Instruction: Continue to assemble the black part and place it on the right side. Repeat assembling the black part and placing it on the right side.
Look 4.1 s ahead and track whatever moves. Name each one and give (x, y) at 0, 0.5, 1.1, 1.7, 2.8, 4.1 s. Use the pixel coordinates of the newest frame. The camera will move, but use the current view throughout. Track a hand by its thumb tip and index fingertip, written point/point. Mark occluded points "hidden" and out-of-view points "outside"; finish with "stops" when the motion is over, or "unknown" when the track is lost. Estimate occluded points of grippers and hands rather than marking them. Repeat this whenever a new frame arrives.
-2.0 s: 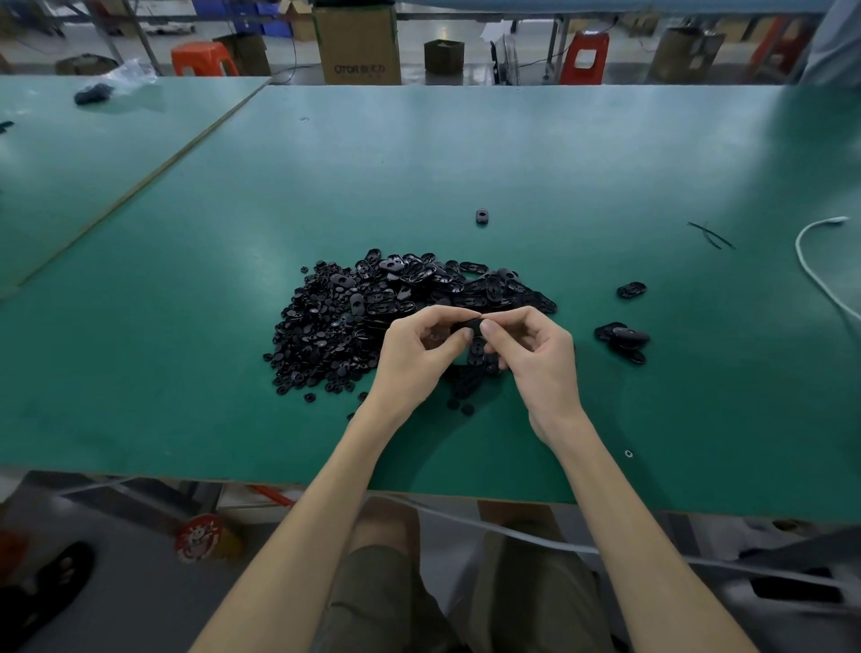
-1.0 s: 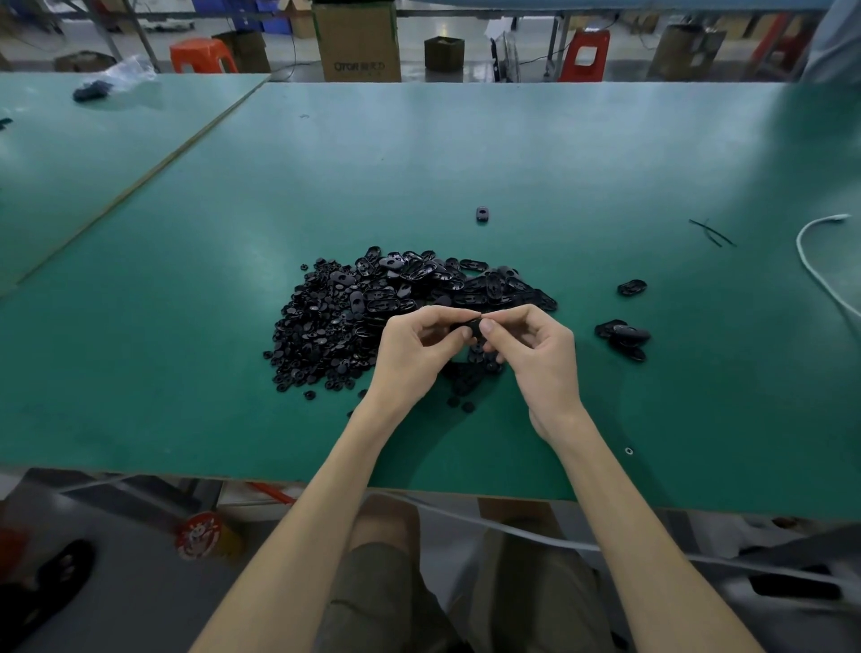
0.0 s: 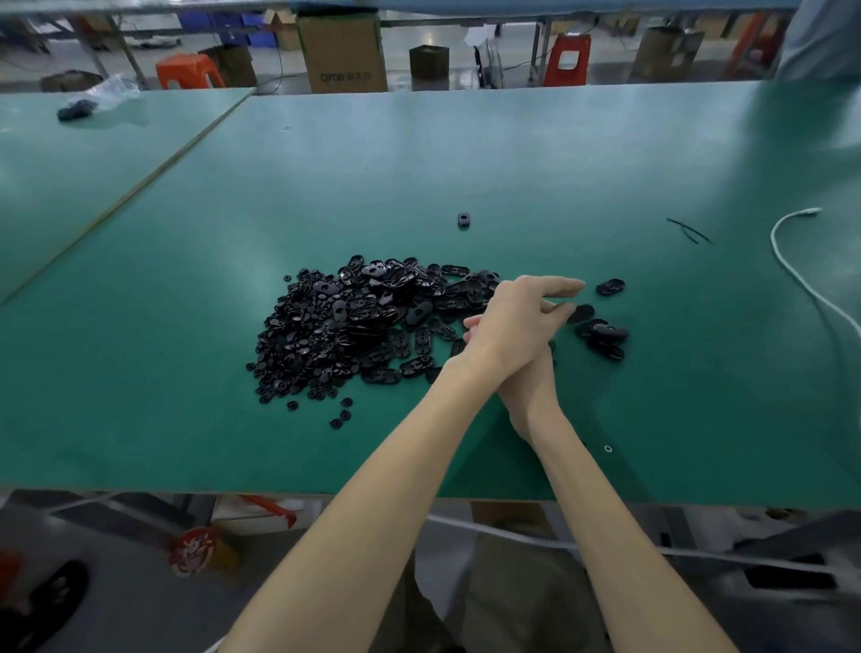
black oval plastic part: hidden hidden hidden (419, 318) (441, 336) (450, 335)
left hand: (562, 304)/(574, 284) (386, 313)/(385, 299) (372, 303)/(363, 309) (420, 285)/(421, 308) (443, 306)/(441, 324) (314, 322)/(302, 312)
right hand: (506, 321)/(481, 316) (472, 334)/(464, 328) (473, 334)/(465, 328) (456, 329)/(454, 320) stops

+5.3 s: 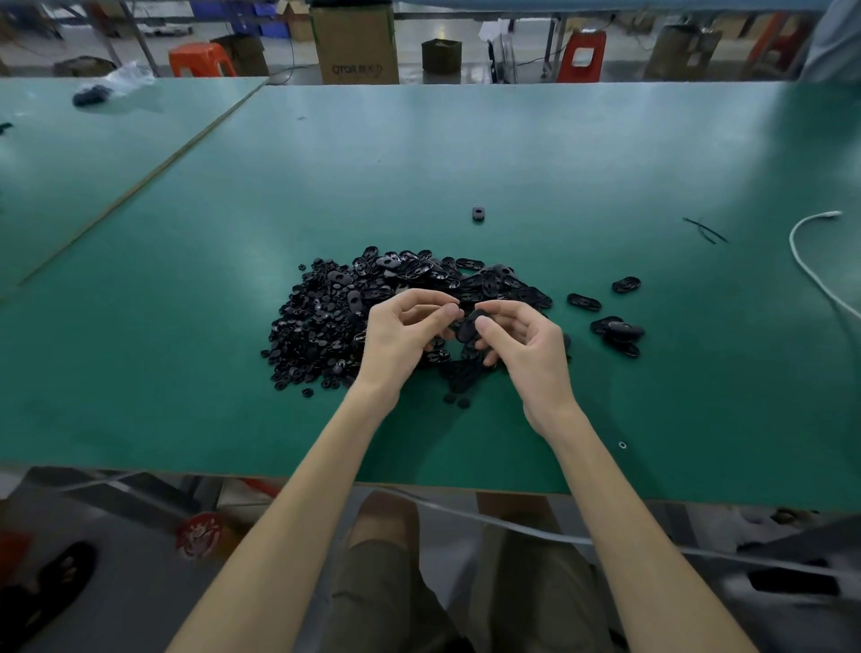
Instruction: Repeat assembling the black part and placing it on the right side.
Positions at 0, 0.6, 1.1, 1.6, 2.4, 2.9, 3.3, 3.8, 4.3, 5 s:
black oval plastic part: (470, 326) (467, 321) (466, 319) (469, 324) (465, 324) (467, 318) (463, 314) (456, 316) (459, 321) (461, 322)
left hand: (455, 312)/(453, 307) (445, 314)/(451, 302) (455, 317)/(455, 308) (464, 323)/(464, 316) (460, 324)/(460, 315) (459, 323)/(459, 304) (450, 314)/(452, 303) (436, 310)/(438, 303) (439, 316)/(441, 308) (446, 318)/(446, 311)
right hand: (480, 324)/(480, 311) (480, 320)/(481, 309) (478, 320)/(480, 306) (473, 326)/(469, 318) (474, 322)/(464, 322) (478, 320)/(476, 324) (478, 322)/(476, 324) (484, 320)/(488, 315) (477, 323)/(486, 325) (475, 326)/(479, 317)

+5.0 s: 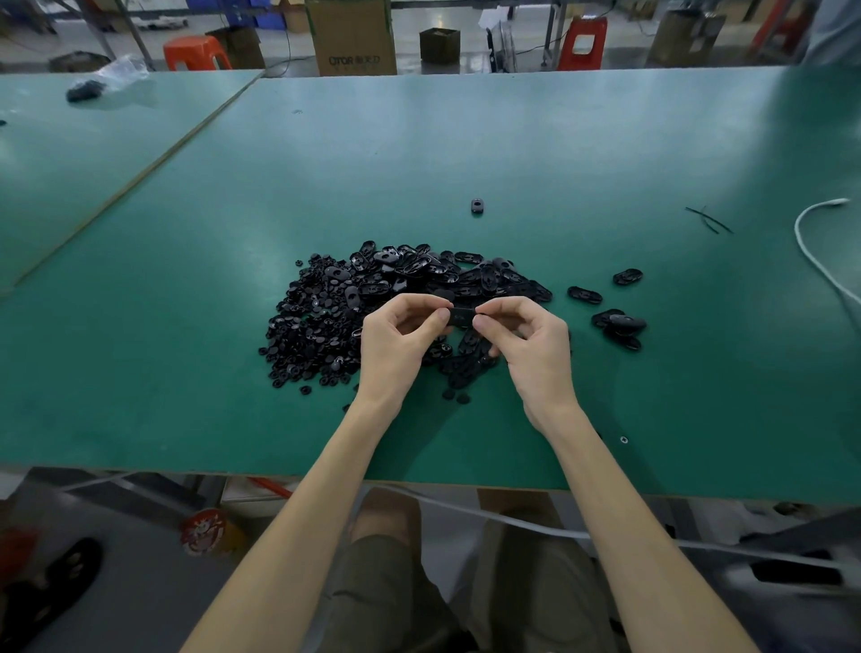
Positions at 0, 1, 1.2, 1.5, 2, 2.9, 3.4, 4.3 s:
left hand: (446, 315)/(446, 307) (464, 322)/(458, 312) (465, 322)/(457, 313) (466, 324)/(457, 315) (465, 323)/(457, 311) (461, 326)/(461, 312) stops

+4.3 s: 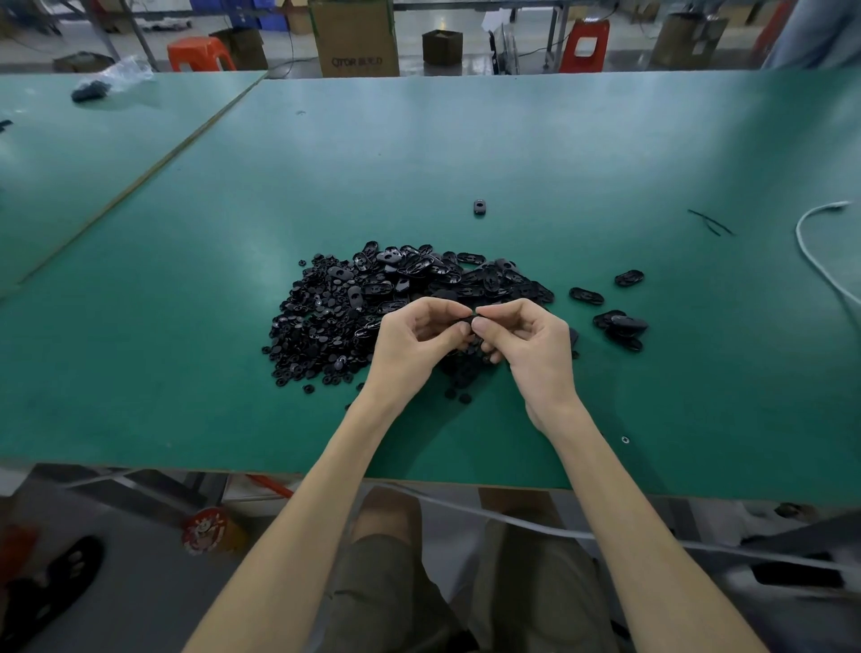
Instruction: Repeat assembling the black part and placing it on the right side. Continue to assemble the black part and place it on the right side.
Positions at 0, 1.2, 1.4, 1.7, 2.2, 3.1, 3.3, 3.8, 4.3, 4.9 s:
black oval plastic part: (472, 320) (629, 302) stops
left hand: (464, 330)/(464, 316) (608, 298)/(614, 288) (583, 289)/(600, 281) (483, 275)/(493, 266) (447, 295)/(444, 291) (353, 312)/(348, 315) (357, 292)/(356, 298) (454, 300)/(447, 301) (464, 313)/(447, 306) (459, 313)/(454, 305)
right hand: (474, 324)/(480, 316) (519, 320)/(504, 305) (505, 343)/(503, 321) (493, 321)/(489, 312) (494, 319)/(491, 308) (483, 320)/(483, 314) (484, 320)/(484, 312) (486, 319)/(486, 308) stops

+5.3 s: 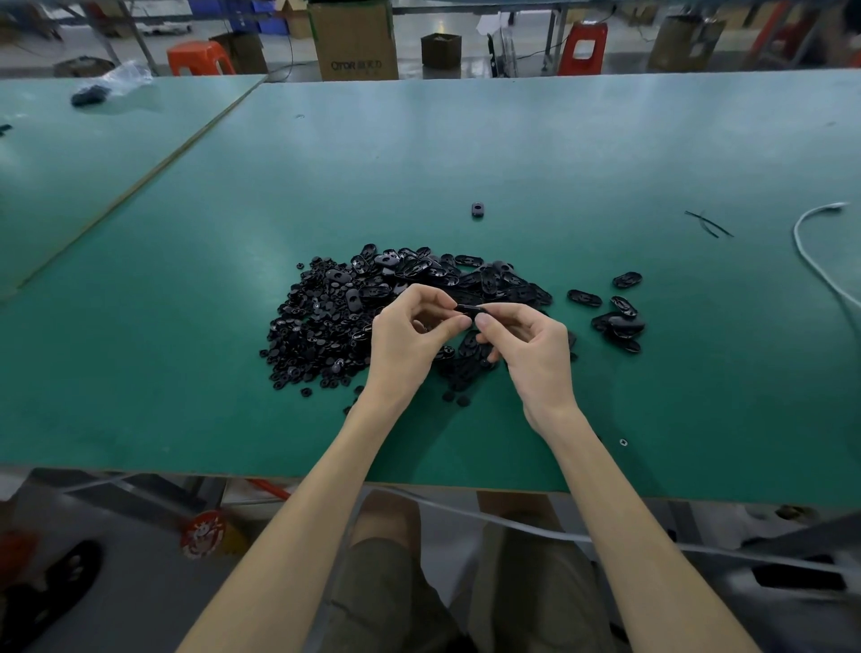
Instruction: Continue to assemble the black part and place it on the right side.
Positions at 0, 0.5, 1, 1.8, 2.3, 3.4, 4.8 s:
left hand: (469, 321)/(452, 310) (468, 324)/(454, 313) (464, 324)/(450, 311) (469, 323)/(467, 315) (473, 326)/(471, 323) (468, 323)/(470, 318) (468, 333)/(465, 313)

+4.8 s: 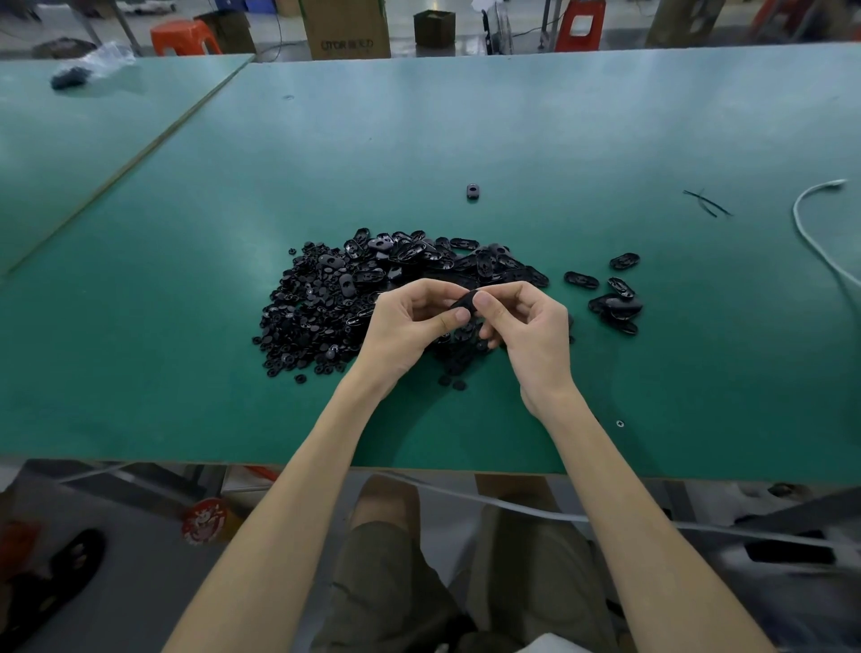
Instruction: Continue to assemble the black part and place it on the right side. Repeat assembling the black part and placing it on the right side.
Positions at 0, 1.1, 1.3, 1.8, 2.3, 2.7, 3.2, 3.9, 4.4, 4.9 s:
black oval plastic part: (465, 300) (454, 291) (449, 287) (466, 305) (468, 304) (464, 306) (467, 303) (472, 272) (609, 281) (599, 291)
left hand: (465, 317)/(461, 297) (457, 300)/(453, 288) (451, 297)/(451, 286) (461, 310)/(465, 292) (463, 312)/(469, 291) (458, 313)/(467, 298) (459, 312)/(465, 292) (471, 277)/(481, 263) (584, 278)/(593, 267) (471, 266)/(467, 264)
right hand: (477, 298)/(479, 298) (453, 318)/(462, 317) (463, 304)/(468, 298) (474, 301)/(472, 305) (477, 298)/(477, 302) (474, 303)/(474, 307) (477, 301)/(477, 304) (494, 299)/(479, 294) (521, 298)/(495, 293) (493, 303)/(479, 301)

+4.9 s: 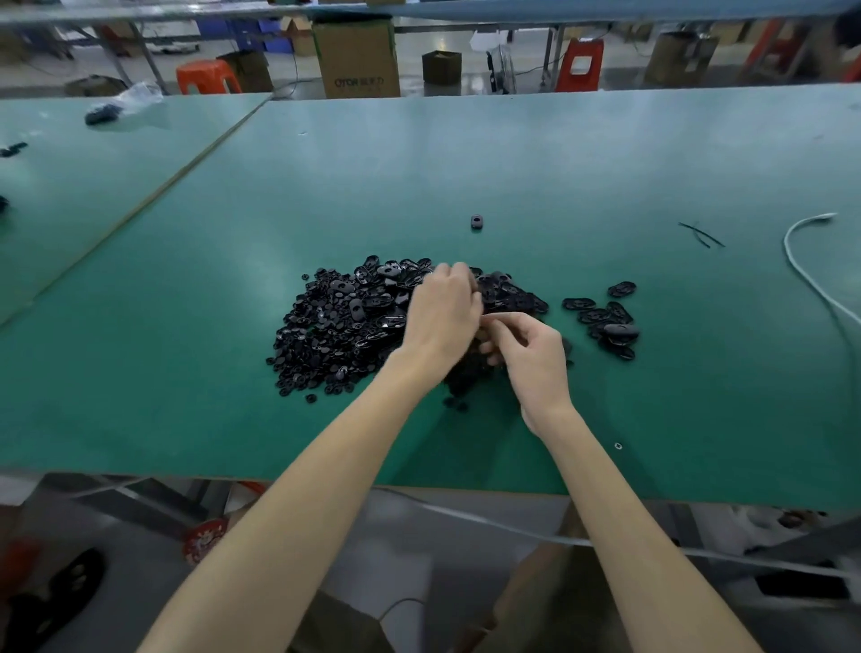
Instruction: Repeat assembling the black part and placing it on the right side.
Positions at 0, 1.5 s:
left hand: (474, 291)/(470, 290) (362, 319)/(362, 321)

